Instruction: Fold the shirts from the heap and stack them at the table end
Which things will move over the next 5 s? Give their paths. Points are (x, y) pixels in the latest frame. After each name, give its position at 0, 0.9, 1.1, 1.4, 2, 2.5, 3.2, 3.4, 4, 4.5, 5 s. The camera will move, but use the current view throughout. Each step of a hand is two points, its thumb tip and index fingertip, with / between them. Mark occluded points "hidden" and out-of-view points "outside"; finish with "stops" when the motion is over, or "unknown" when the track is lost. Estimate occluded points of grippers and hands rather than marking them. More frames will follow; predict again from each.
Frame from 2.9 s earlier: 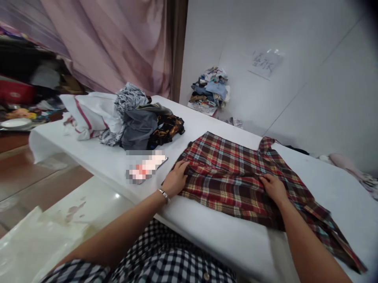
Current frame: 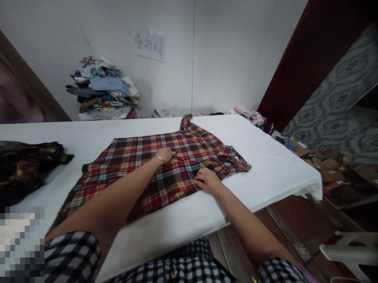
red and brown plaid shirt: (169, 169) (173, 166) (163, 159) (152, 165) (145, 173) (146, 175) (160, 173) (161, 172) (155, 176) (150, 171) (153, 172)
left hand: (175, 153)/(172, 157) (174, 153)/(171, 157) (178, 176)/(176, 171) (156, 203)/(160, 193) (153, 203)/(156, 204) (116, 221)/(118, 203) (86, 203)/(85, 202) (89, 198)/(85, 196) (85, 193)/(83, 192) (85, 199)/(89, 185) (89, 177)/(85, 179)
right hand: (193, 182)/(193, 182) (200, 173)/(198, 171) (206, 169)/(201, 166) (226, 170)/(221, 167) (228, 172)/(222, 170) (208, 174)/(205, 166) (192, 180)/(190, 170) (192, 180)/(190, 170) (180, 177)/(179, 166) (157, 194)/(158, 180) (154, 191)/(155, 178)

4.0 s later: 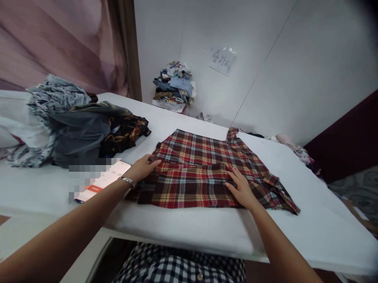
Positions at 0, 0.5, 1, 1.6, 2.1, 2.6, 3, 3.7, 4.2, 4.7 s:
red and brown plaid shirt: (207, 173) (204, 167) (204, 168) (203, 166) (201, 166) (201, 165) (202, 164) (200, 172) (207, 170) (208, 171)
left hand: (160, 163)/(155, 160) (158, 167)/(160, 157) (161, 151)/(156, 151) (178, 150)/(176, 145) unknown
right hand: (227, 184)/(226, 173) (206, 189)/(206, 177) (203, 185)/(203, 174) (202, 186)/(202, 173) (234, 140)/(232, 140) (229, 137)/(228, 133) (225, 143)/(223, 143) (234, 135)/(234, 132) (230, 176)/(227, 172) (237, 192)/(230, 190)

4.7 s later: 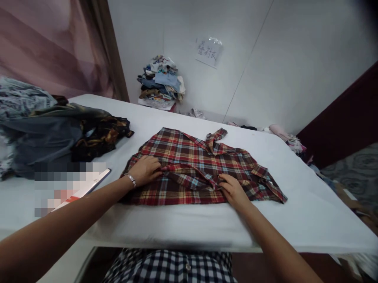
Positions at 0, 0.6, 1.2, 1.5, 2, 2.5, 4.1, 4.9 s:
left hand: (163, 172)/(159, 171) (154, 165)/(152, 167) (160, 151)/(159, 147) (151, 175)/(151, 169) (140, 176)/(149, 175) (143, 171)/(148, 166) (165, 158)/(164, 152) (155, 156)/(159, 158)
right hand: (224, 188)/(217, 187) (223, 175)/(225, 179) (224, 169)/(225, 164) (225, 169)/(225, 162) (216, 189)/(211, 184) (217, 185)/(213, 176) (257, 145)/(253, 140) (258, 172)/(256, 165)

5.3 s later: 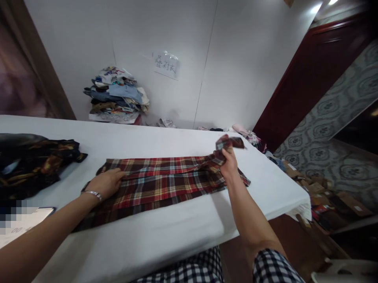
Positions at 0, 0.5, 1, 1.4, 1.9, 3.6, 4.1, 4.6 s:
red and brown plaid shirt: (165, 181) (165, 182) (168, 182) (162, 179) (175, 178) (169, 173) (173, 180) (166, 180)
left hand: (120, 178)/(125, 179) (136, 174)/(131, 172) (140, 176)/(135, 174) (145, 218)/(138, 225) (155, 149)/(154, 149) (195, 188)/(192, 186) (184, 166)/(177, 164) (132, 174)/(132, 176)
right hand: (219, 152)/(221, 144) (206, 163)/(202, 161) (205, 164)/(198, 157) (223, 163)/(217, 161) (192, 184)/(191, 169) (218, 179)/(207, 169) (220, 166)/(214, 165) (220, 161)/(219, 161)

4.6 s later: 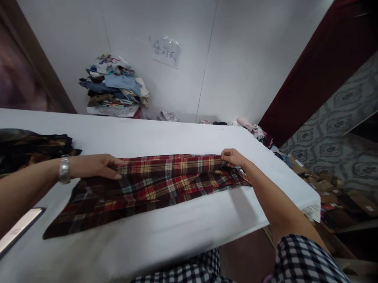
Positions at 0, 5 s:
right hand: (222, 158)/(221, 158) (247, 166)/(248, 167)

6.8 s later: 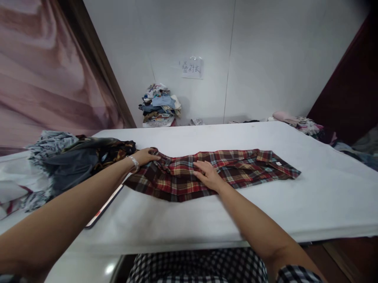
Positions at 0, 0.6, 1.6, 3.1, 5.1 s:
red and brown plaid shirt: (198, 175) (219, 170) (219, 171) (190, 179) (204, 173)
left hand: (166, 155)/(161, 152) (194, 155)/(194, 156) (200, 168)/(195, 160) (163, 173)/(158, 169) (189, 163)/(184, 157)
right hand: (195, 172)/(192, 163) (219, 154)/(217, 151) (203, 169)/(203, 157) (182, 158)/(181, 152) (211, 171)/(208, 167)

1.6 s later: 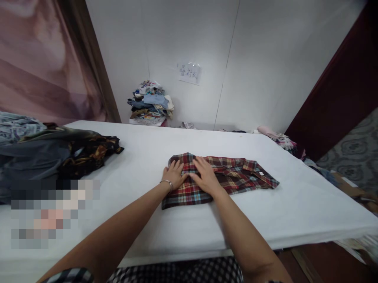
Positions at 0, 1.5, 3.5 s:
red and brown plaid shirt: (208, 177) (177, 184) (193, 178)
left hand: (188, 172)/(184, 164) (148, 175)/(143, 171) (178, 166)/(173, 160)
right hand: (192, 174)/(193, 162) (171, 160)/(171, 155) (200, 177)/(198, 173)

